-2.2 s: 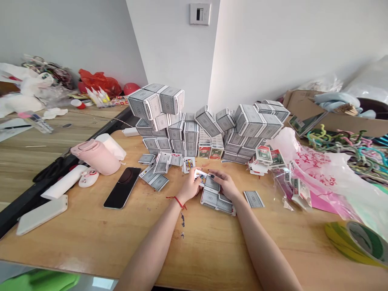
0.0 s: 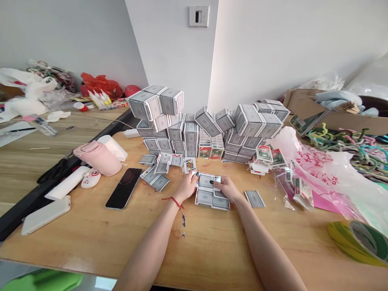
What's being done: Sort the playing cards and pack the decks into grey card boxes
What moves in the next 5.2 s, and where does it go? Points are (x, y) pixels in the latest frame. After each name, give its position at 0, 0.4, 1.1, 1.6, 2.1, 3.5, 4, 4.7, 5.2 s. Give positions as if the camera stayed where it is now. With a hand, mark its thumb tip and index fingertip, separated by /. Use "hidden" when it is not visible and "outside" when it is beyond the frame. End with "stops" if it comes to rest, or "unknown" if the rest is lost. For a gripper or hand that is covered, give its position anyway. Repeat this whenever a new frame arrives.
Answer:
interlocked grey-backed folded cards: (212, 193) (212, 191) (213, 192) (213, 192) (207, 179) (202, 190) (201, 193) (202, 192) (195, 189)
left hand: (197, 175)/(199, 179) (201, 174)/(203, 180) (200, 178)/(194, 187) (201, 177)/(199, 187) (195, 171)/(195, 176) (199, 181)/(198, 183) (200, 182)/(202, 180) (203, 181)/(205, 179) (194, 178)/(198, 175)
right hand: (212, 183)/(211, 184) (213, 182)/(212, 184) (214, 182)/(213, 185) (214, 183)/(213, 186) (219, 178)/(214, 175) (217, 181)/(213, 179) (216, 183)/(213, 180) (216, 181)/(214, 181) (224, 175)/(222, 176)

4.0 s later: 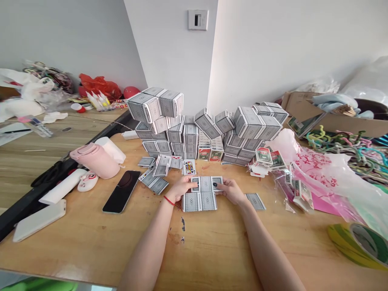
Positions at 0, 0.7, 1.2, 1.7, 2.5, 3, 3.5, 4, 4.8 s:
folded grey-backed card piece: (216, 184) (217, 184) (219, 177) (219, 176) (217, 179) (216, 181) stops
right hand: (216, 185)/(213, 183) (216, 184)/(214, 183) (224, 178)/(222, 178) (224, 177)/(222, 178) (220, 179)/(221, 182) (218, 180)/(217, 182) (213, 181)/(211, 180) stops

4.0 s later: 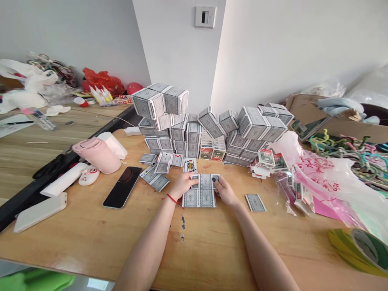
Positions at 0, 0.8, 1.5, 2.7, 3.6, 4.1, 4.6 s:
interlocked grey-backed folded cards: (200, 192) (201, 192) (218, 182) (201, 171) (194, 168) (200, 170) (199, 171)
left hand: (201, 181)/(205, 178) (201, 181)/(204, 178) (211, 190)/(220, 188) (207, 177)/(208, 172) (207, 176)/(204, 171) (211, 180)/(209, 176) (209, 180)/(206, 177)
right hand: (214, 180)/(212, 181) (214, 179)/(214, 182) (232, 172)/(220, 176) (216, 179)/(212, 177) (211, 183)/(207, 176) (209, 184)/(206, 188) (206, 185)/(205, 192)

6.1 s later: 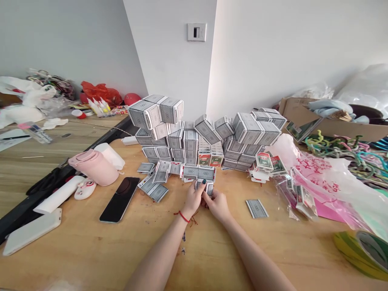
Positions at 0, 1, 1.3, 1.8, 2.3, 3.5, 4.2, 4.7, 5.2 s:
interlocked grey-backed folded cards: (200, 176) (207, 186) (207, 186) (210, 190) (214, 195) (217, 195) (208, 197) (214, 188) (222, 179)
left hand: (205, 183)/(206, 183) (203, 188)/(204, 186) (199, 188)/(201, 191) (204, 191)/(204, 197) (206, 194)/(205, 200) (196, 181)/(202, 181) (189, 181)/(196, 187) (190, 181)/(195, 180) (209, 199)/(214, 196)
right hand: (204, 193)/(205, 201) (214, 188)/(212, 185) (213, 189)/(211, 185) (215, 186)/(212, 183) (221, 189)/(219, 172) (232, 178)/(228, 179) (218, 182)/(215, 178) (225, 181)/(228, 177) (228, 180)/(240, 173)

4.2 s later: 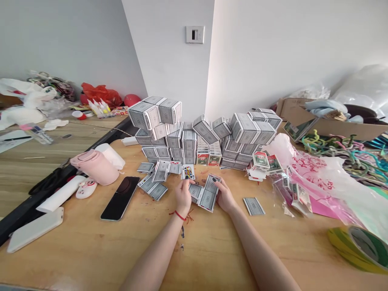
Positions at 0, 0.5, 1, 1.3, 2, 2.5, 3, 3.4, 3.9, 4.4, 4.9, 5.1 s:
interlocked grey-backed folded cards: (206, 194) (212, 186) (219, 178) (220, 178) (223, 175) stops
colourful face card: (188, 172) (188, 172) (188, 172) (188, 172) (189, 173) (190, 178) (208, 186) (207, 188) (208, 183) (207, 184) (204, 187) (203, 189)
ten of clubs card: hidden hidden hidden hidden hidden (189, 172) (189, 172) (189, 172) (189, 174) (209, 175) (205, 180) (206, 182)
left hand: (188, 180)/(194, 185) (188, 180)/(194, 180) (207, 197)/(212, 195) (208, 197)/(216, 195) (193, 183)/(194, 179) (192, 181)/(195, 176) (203, 191)/(208, 189) (195, 184)/(196, 179) (189, 183)/(191, 175) (199, 189)/(205, 189) (198, 185)/(200, 177) (199, 184)/(199, 177)
right hand: (216, 181)/(213, 177) (223, 179)/(226, 176) (226, 178)/(238, 172) (225, 180)/(243, 170) (208, 195)/(203, 188) (207, 186)/(202, 188) (212, 184)/(210, 184) (212, 185)/(210, 184) (212, 183)/(212, 181) (213, 185)/(210, 182) (211, 184)/(210, 188) (211, 184)/(210, 183)

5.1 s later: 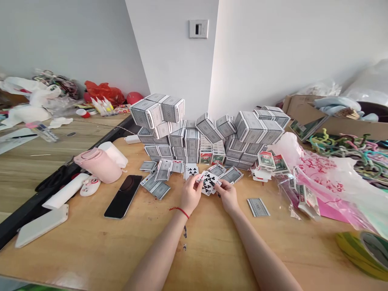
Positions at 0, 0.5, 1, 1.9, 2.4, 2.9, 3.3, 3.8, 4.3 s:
colourful face card: (206, 189) (200, 181) (200, 181) (201, 183) stops
left hand: (202, 184)/(202, 176) (203, 184)/(202, 185) stops

